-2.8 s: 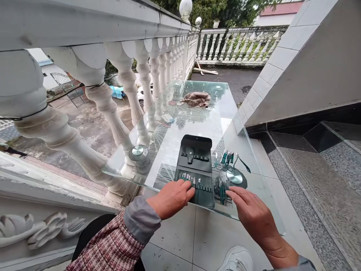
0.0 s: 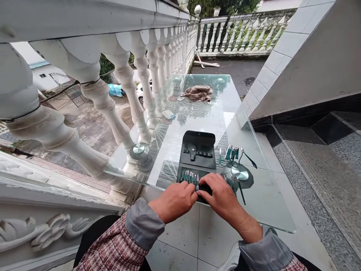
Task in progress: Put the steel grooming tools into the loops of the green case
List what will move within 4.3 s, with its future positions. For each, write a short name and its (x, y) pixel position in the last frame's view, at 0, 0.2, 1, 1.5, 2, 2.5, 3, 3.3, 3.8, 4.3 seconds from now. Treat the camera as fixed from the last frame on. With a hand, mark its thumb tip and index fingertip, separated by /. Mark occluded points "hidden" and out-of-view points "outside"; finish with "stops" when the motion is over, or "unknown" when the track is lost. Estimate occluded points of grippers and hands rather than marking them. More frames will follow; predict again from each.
flat-tipped green steel tool: (197, 181) (197, 182) (198, 181) (198, 180) (199, 179) (200, 175) (207, 165) (232, 175) (237, 187) hidden
left hand: (189, 196)/(189, 200) (191, 198)/(190, 201) (194, 197)/(192, 200) (192, 197)/(196, 196) (194, 198)/(197, 195) (194, 198)/(197, 196) (194, 198)/(198, 195) (192, 199)/(198, 195) (192, 200)/(197, 197) (200, 217)/(202, 208)
right hand: (201, 189)/(201, 187) (203, 183)/(201, 180) (199, 171)/(197, 168) (198, 169)/(198, 169) (199, 166)/(201, 161) (200, 159)/(205, 156) (212, 152)/(219, 151) (228, 163)/(233, 162) (235, 172)/(235, 173) (203, 174)/(200, 176)

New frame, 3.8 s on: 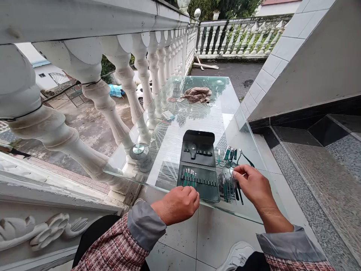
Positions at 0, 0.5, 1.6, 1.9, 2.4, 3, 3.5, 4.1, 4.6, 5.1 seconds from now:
thin green steel pick: (195, 179) (195, 179) (191, 180) (193, 180) (191, 178) (193, 176) (190, 176) (205, 164) (233, 184) hidden
left hand: (192, 200)/(196, 197) (199, 217)/(201, 208) (195, 211)/(200, 200) (196, 212)/(201, 201) (197, 213)/(201, 199) (197, 221)/(201, 196) (197, 221)/(201, 196) (196, 220)/(202, 196) (199, 218)/(206, 205) (192, 214)/(195, 201)
right hand: (233, 172)/(234, 174) (202, 174)/(199, 176) (194, 171)/(194, 173) (194, 169)/(195, 173) (195, 169)/(194, 170) (194, 164)/(194, 170) (193, 166)/(192, 170) (210, 151)/(211, 152) (231, 174)/(230, 175) (206, 170)/(203, 172)

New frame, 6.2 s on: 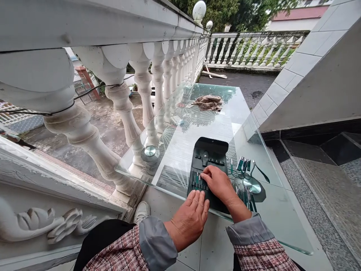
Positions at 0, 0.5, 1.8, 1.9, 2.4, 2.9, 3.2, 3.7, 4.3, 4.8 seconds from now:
green leather grooming case: (205, 169) (205, 169) (205, 169) (205, 169) (205, 169) (209, 175) (218, 179) (216, 176) (215, 176) (214, 175)
slender green steel tool: (200, 182) (210, 174) hidden hidden hidden hidden hidden hidden hidden hidden
narrow green steel tool: (197, 181) (197, 181) (200, 187) (199, 186) (200, 181) (203, 180) (245, 178) (252, 198) hidden hidden
small green steel tool: (194, 180) (194, 180) (194, 180) (194, 180) (194, 180) (194, 180) (194, 180) (194, 180) (202, 183) (201, 179)
left hand: (206, 221)/(210, 202) (204, 217)/(209, 202) (208, 227)/(212, 210) (209, 227)/(212, 213) (208, 221)/(209, 203) stops
right hand: (204, 174)/(205, 177) (215, 162)/(215, 166) (200, 175)/(200, 176) (200, 175)/(200, 177) (203, 171)/(200, 175) (205, 169)/(208, 167) (241, 163)/(247, 163) (249, 182)/(251, 181) (205, 174)/(203, 175) (205, 170)/(201, 169)

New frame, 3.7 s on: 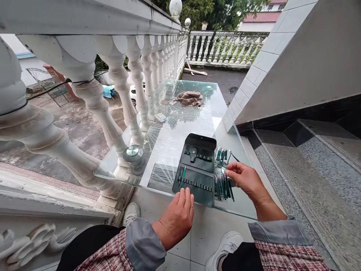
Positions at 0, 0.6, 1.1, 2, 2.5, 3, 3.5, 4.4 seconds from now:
small green steel tool: (183, 175) (184, 177) (183, 174) (180, 177) (187, 166) (223, 185) hidden hidden
dark green flat tweezers: (180, 175) (180, 175) (180, 175) (180, 175) (180, 175) (180, 175) (178, 179) (186, 162)
left hand: (191, 211)/(194, 197) (188, 209)/(192, 196) (191, 213)/(192, 195) (193, 218)/(197, 202) stops
right hand: (225, 171)/(227, 170) (186, 168)/(185, 170) (186, 165)/(183, 164) (179, 167)/(179, 164) (187, 155)/(190, 153) (222, 171)/(220, 170) (183, 171)/(180, 166) (189, 157)/(188, 151)

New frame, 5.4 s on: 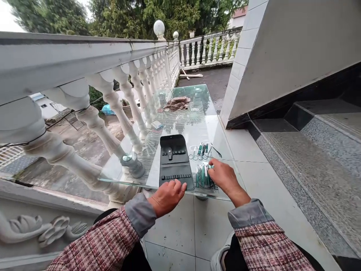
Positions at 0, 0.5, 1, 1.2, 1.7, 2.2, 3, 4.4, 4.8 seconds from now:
dark green flat tweezers: (210, 175) (211, 178) (210, 175) (210, 176) (215, 178) (213, 179) (171, 164) (162, 173) (162, 176)
left hand: (176, 191)/(185, 184) (191, 215)/(197, 210) (180, 189)/(185, 186) (183, 191)/(188, 188) (185, 196)/(188, 194) (185, 200)/(189, 197) (172, 173)/(173, 166) (161, 187)/(159, 178) (161, 186)/(158, 178)
right hand: (214, 170)/(209, 165) (213, 170)/(209, 167) (209, 165)/(210, 167) (206, 168)/(209, 168) (211, 170)/(210, 169) (209, 168)/(210, 168) (169, 160)/(172, 157) (162, 163)/(161, 162) (161, 168)/(160, 170)

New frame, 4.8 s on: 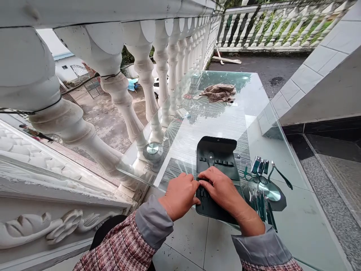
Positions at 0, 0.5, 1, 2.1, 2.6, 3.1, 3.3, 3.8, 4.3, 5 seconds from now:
dark green flat tweezers: (201, 190) (202, 196) hidden hidden (203, 202) (203, 202) hidden hidden hidden hidden
green-handled steel manicure tool: hidden hidden hidden (283, 218) (283, 218) (283, 218) (283, 218) (286, 218) (278, 213) (275, 208)
left hand: (199, 204)/(195, 190) (198, 204)/(195, 190) (203, 198)/(203, 199) (210, 197)/(205, 199) (198, 188)/(196, 194) (192, 187)/(196, 195) (197, 185)/(199, 195) (198, 185)/(200, 195) (204, 187)/(201, 192) (205, 188)/(200, 192)
right hand: (202, 180)/(199, 181) (205, 179)/(199, 182) (235, 175)/(230, 171) (277, 202)/(277, 208) (270, 203)/(270, 207) (288, 207)/(283, 207) (281, 205)/(284, 211) (282, 206)/(280, 210) (275, 209)/(278, 218) (277, 209)/(277, 217)

